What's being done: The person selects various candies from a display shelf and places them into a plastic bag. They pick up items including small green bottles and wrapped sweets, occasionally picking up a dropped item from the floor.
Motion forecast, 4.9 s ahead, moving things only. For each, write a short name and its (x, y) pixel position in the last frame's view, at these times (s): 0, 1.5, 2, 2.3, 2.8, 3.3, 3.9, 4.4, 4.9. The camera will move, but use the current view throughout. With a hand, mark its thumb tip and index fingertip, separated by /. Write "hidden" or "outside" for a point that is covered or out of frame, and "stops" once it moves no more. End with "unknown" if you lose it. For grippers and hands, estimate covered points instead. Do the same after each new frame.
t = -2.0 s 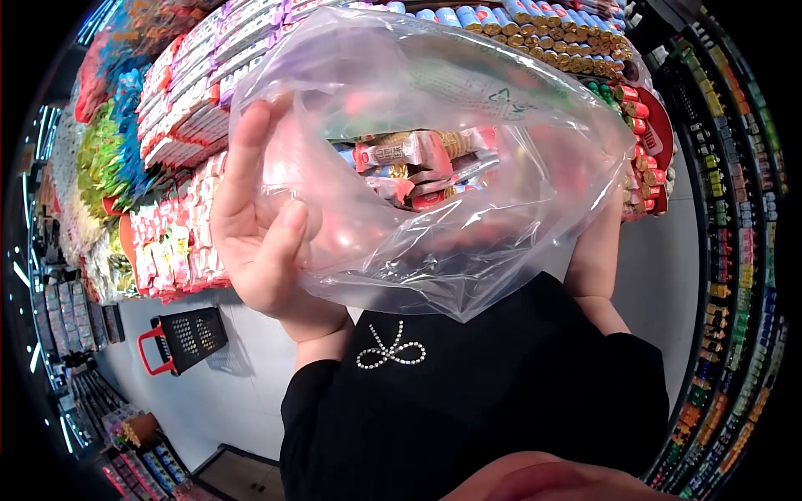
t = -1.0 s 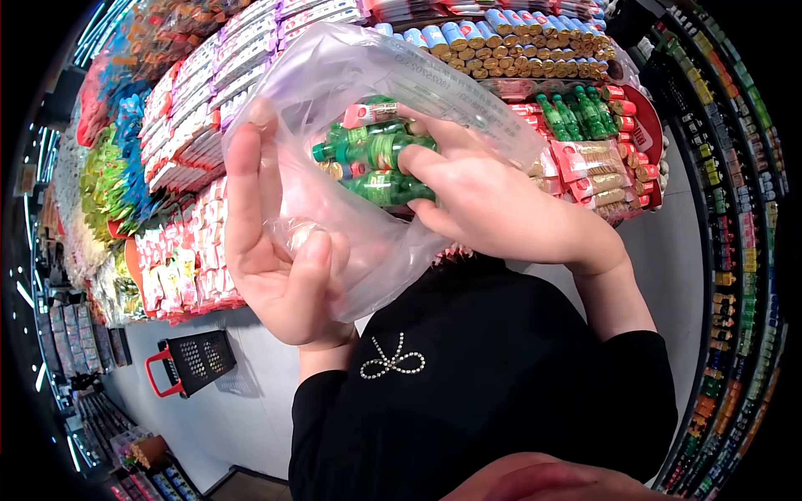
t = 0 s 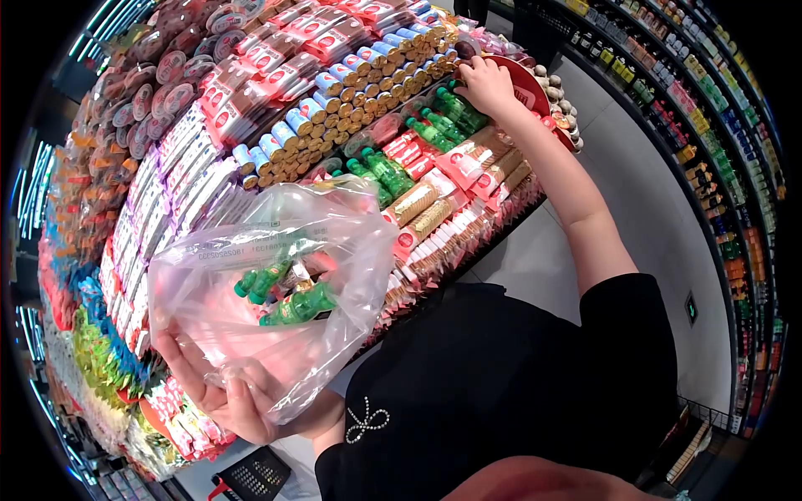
clear plastic bag: (278, 291) (244, 321) (237, 329) (239, 358) (246, 344) (260, 326) (268, 312) (278, 296) (304, 300)
bunch of small green candy bottles: (284, 292) (238, 320) (235, 328) (235, 330) (236, 332) (237, 330) (273, 341) (285, 324) (290, 329)
red candy rolls with gold ends: hidden hidden (295, 414) (205, 314) (220, 350) (216, 346) (232, 339) (239, 321) (243, 327)
left hand: (214, 380)/(169, 328) (235, 382)/(169, 327) (238, 385)/(167, 333) (241, 401)/(165, 355) (242, 400)/(167, 359) (241, 404)/(168, 363) (241, 394)/(175, 347) (231, 385)/(167, 351) (231, 393)/(169, 350)
right hand: (459, 90)/(465, 71) (454, 71)/(470, 60) (350, 472)/(274, 391) (216, 336)/(192, 300) (379, 379)/(352, 335) (360, 252)/(371, 216) (426, 160)/(420, 164) (425, 159)/(404, 160) (328, 78)/(338, 67)

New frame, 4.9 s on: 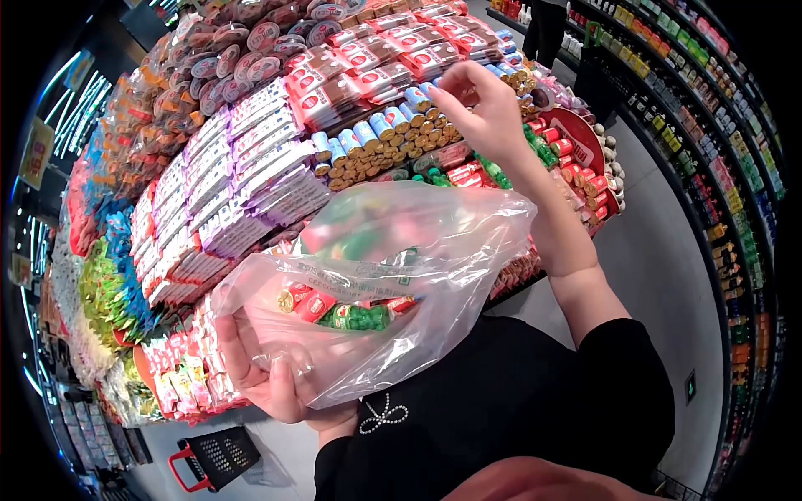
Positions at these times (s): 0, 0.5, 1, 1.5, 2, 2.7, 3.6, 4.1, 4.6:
clear plastic bag: (376, 291) (362, 293) (358, 296) (357, 299) (350, 309) (322, 307) hidden hidden hidden
bunch of small green candy bottles: (355, 314) (345, 320) (338, 322) (336, 327) (327, 330) (304, 295) hidden hidden hidden
red candy rolls with gold ends: (307, 302) (298, 305) (293, 307) (292, 312) (293, 316) (290, 322) hidden hidden hidden
red and white hawthorn snack packets: (382, 78) (382, 78) (378, 78) (377, 72) (559, 68) (344, 311) hidden hidden hidden
left hand: (277, 364)/(215, 305) (281, 371)/(222, 306) (280, 368)/(218, 310) (283, 369)/(221, 306) (292, 366)/(226, 297) (289, 374)/(215, 313) unknown
right hand: (437, 96)/(446, 90) (386, 95)/(360, 44) (388, 71)/(369, 53) (392, 76)/(377, 55) (519, 113)/(486, 54) (380, 298)/(336, 270) (541, 174)/(541, 160) (549, 225)/(546, 179) (509, 215)/(503, 179)

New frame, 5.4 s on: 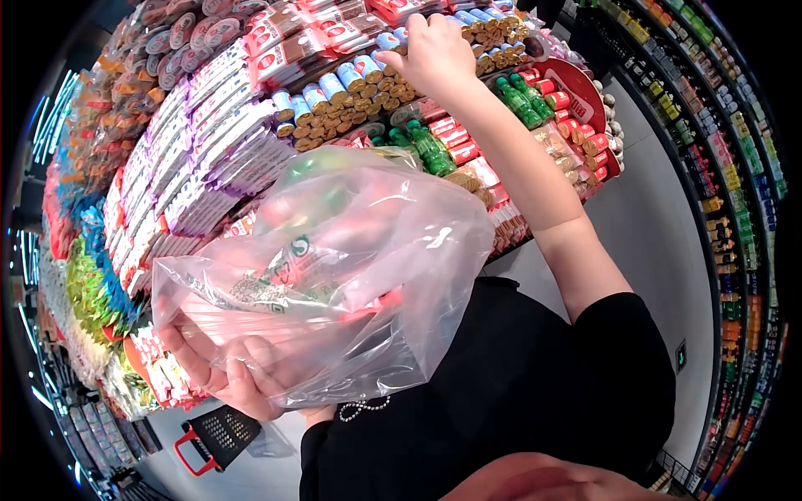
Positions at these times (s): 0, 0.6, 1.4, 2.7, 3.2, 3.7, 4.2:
clear plastic bag: (332, 282) (328, 284) (319, 287) (256, 313) (294, 290) (308, 265) (277, 239)
bunch of small green candy bottles: hidden (295, 309) (284, 314) (242, 304) (259, 276) (250, 262) hidden
red candy rolls with gold ends: hidden hidden (260, 292) (240, 317) (246, 305) (243, 297) hidden
red and white hawthorn snack packets: hidden (352, 308) (340, 295) (287, 324) (311, 305) (305, 297) hidden
light blue candy roll: (393, 44) (384, 55) (377, 54) (293, 224) (285, 296) (272, 309) hidden
left hand: (223, 363)/(160, 316) (235, 364)/(156, 321) (242, 372)/(162, 327) (243, 368)/(167, 296) (234, 358)/(159, 292) (224, 336)/(154, 266) (304, 326)/(249, 255)
right hand: (383, 56)/(414, 29) (385, 46)/(399, 27) (370, 53)/(384, 32) (316, 249)/(273, 223) (597, 323)/(568, 294) (403, 301)/(373, 196) (315, 302)/(270, 197)

